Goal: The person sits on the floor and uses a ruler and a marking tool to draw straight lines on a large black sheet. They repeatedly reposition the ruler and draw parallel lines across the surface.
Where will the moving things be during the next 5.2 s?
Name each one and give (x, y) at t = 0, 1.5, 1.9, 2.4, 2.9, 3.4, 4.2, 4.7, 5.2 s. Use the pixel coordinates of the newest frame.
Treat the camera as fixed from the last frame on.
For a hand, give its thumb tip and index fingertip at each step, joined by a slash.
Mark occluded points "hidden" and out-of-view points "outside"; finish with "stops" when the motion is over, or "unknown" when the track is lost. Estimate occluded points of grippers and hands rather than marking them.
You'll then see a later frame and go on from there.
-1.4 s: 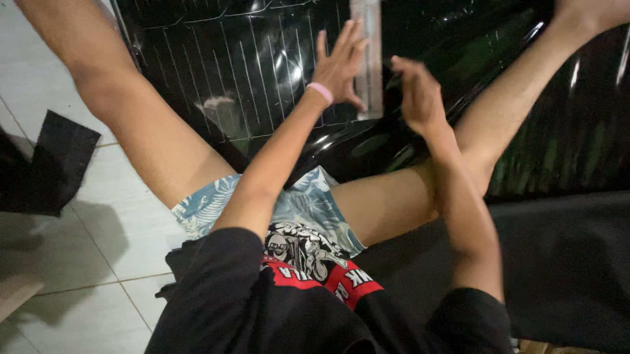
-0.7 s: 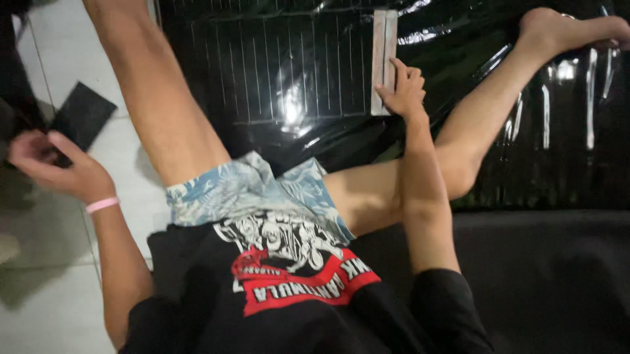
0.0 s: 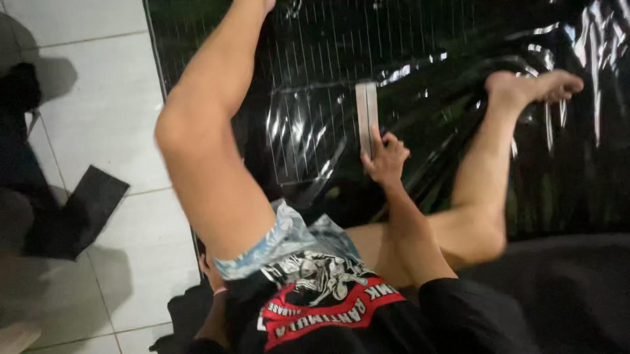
slotted rectangular ruler template: (368, 127) (348, 121) (349, 118) (348, 119) (347, 118) (345, 122) (346, 122) (353, 121) (367, 118)
thin marking pen: hidden hidden hidden hidden hidden (365, 85) hidden hidden (382, 141)
left hand: (240, 249)/(222, 232) (339, 153)/(335, 101) (340, 151)/(337, 100) (339, 152)/(336, 101) (341, 161)/(339, 100) (339, 163)/(350, 97) (339, 163)/(351, 99) (343, 164)/(343, 104) (358, 162)/(370, 107)
right hand: (366, 149)/(376, 122) (354, 172)/(361, 132) (354, 172)/(361, 130) (352, 172)/(360, 130) (360, 151)/(369, 122) (375, 91)/(368, 82) (370, 178)/(357, 172) (367, 123)/(359, 113) (396, 143)/(388, 138)

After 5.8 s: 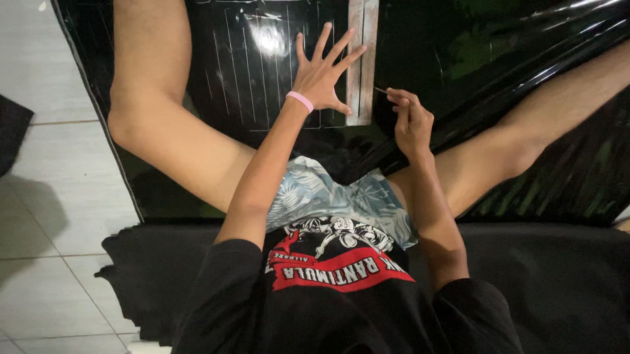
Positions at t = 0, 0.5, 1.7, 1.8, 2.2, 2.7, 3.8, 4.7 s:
slotted rectangular ruler template: (361, 62) (362, 64) (362, 64) (363, 65) (362, 61) (358, 60) (379, 51) (381, 46)
thin marking pen: (384, 91) (384, 81) (387, 4) (386, 6) hidden hidden (392, 94) (391, 93)
left hand: (348, 118)/(365, 48) (347, 118)/(366, 49) (349, 120)/(365, 50) (350, 120)/(366, 50) (347, 116)/(366, 46) (348, 116)/(363, 44) (365, 110)/(371, 20) (369, 105)/(375, 26)
right hand: (402, 96)/(393, 90) (406, 86)/(396, 78) (401, 7)/(394, 2) (399, 14)/(393, 7) (384, 147)/(373, 135) (393, 107)/(383, 98) (409, 101)/(401, 92) (406, 100)/(399, 93)

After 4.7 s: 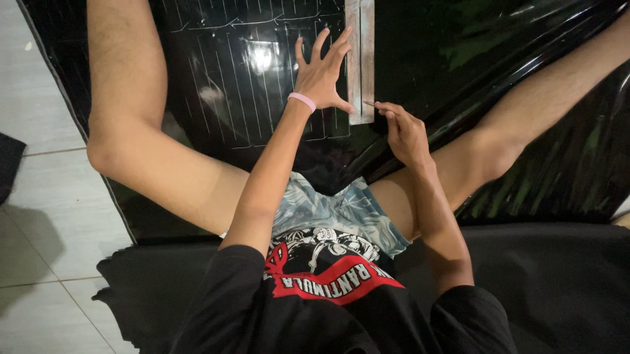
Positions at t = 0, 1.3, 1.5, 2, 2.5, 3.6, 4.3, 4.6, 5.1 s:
slotted rectangular ruler template: (360, 60) (360, 64) (360, 62) (359, 62) (376, 72) (375, 76) (376, 74) (378, 74) (378, 59)
thin marking pen: (372, 104) (361, 121) (388, 112) (390, 101) (391, 90) (390, 90) (395, 82) (396, 80) (399, 76)
left hand: (353, 116)/(352, 41) (350, 115)/(365, 42) (350, 116)/(364, 42) (350, 117)/(349, 37) (366, 124)/(378, 59) (369, 123)/(375, 59) (370, 120)/(377, 56) (372, 121)/(379, 58) (370, 110)/(381, 43)
right hand: (387, 110)/(379, 104) (376, 132)/(363, 125) (407, 126)/(389, 116) (378, 121)/(364, 112) (404, 99)/(397, 89) (400, 98)/(395, 86) (406, 92)/(402, 78) (410, 91)/(404, 80) (415, 82)/(409, 72)

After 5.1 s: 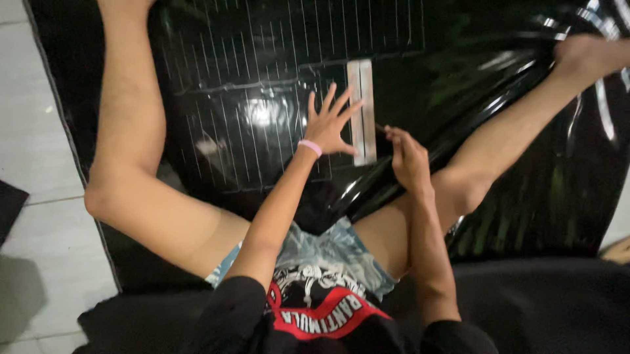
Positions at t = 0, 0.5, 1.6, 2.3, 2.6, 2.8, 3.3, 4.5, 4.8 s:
slotted rectangular ruler template: (362, 112) (361, 103) (361, 103) (358, 105) (358, 107) (360, 104) (362, 104) (365, 101) (365, 97)
thin marking pen: (382, 129) (385, 123) (384, 125) (385, 74) (385, 99) (386, 116) (386, 155) (391, 111) (391, 111)
right hand: (397, 135)/(391, 126) (400, 131)/(394, 121) (397, 131)/(390, 123) (397, 84)/(391, 74) (382, 88)/(375, 75) (390, 159)/(377, 146) (405, 169)/(386, 155) (410, 113)/(402, 105) (408, 115)/(400, 108)

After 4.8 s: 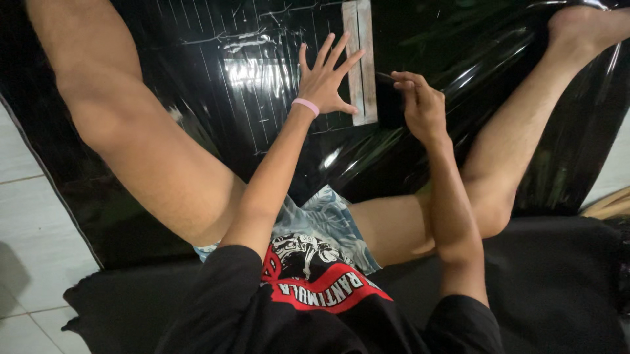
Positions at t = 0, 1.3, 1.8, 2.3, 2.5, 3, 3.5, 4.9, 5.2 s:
slotted rectangular ruler template: (360, 63) (361, 64) (361, 63) (362, 63) (360, 61) (377, 57) stops
thin marking pen: (388, 77) hidden (372, 124) (369, 123) (368, 122) (398, 76) (400, 76) hidden (382, 124)
left hand: (355, 118)/(363, 51) (356, 119)/(364, 51) (355, 117)/(363, 48) (356, 118)/(354, 44) (355, 115)/(355, 39) (370, 115)/(383, 45) stops
right hand: (407, 81)/(398, 74) (386, 88)/(379, 72) (394, 131)/(377, 122) (380, 51)/(371, 40) (382, 124)/(370, 118) (416, 83)/(406, 74) (416, 83)/(408, 74) (406, 87)/(395, 72) (404, 129)/(387, 119)

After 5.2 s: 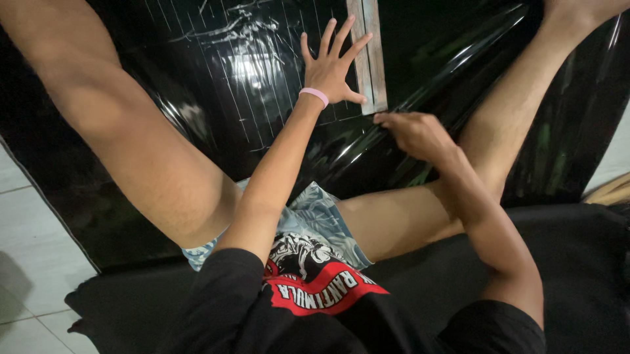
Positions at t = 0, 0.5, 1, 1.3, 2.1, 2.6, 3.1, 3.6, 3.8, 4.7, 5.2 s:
slotted rectangular ruler template: (368, 50) (366, 50) (360, 53) outside (177, 86) (177, 86) (177, 86) (177, 86) (177, 86) (189, 169) (220, 124)
thin marking pen: (375, 118) (376, 116) (378, 114) (390, 96) hidden hidden hidden hidden hidden hidden hidden
left hand: (363, 106)/(370, 36) (362, 107)/(367, 34) (358, 111)/(361, 35) (378, 36)/outside outside (101, 177)/(101, 175) (129, 212)/(129, 209) (156, 238)/(146, 227) (173, 245)/(160, 232) (210, 144)/(187, 130) (288, 110)/(274, 43)
right hand: (397, 123)/(380, 113) (407, 65)/(391, 53) (396, 130)/(384, 119) (407, 111)/(399, 98) (393, 77)/(390, 73) (357, 57)/(360, 36) outside outside (310, 50)/(324, 17) (309, 134)/(313, 92) (312, 129)/(314, 87)

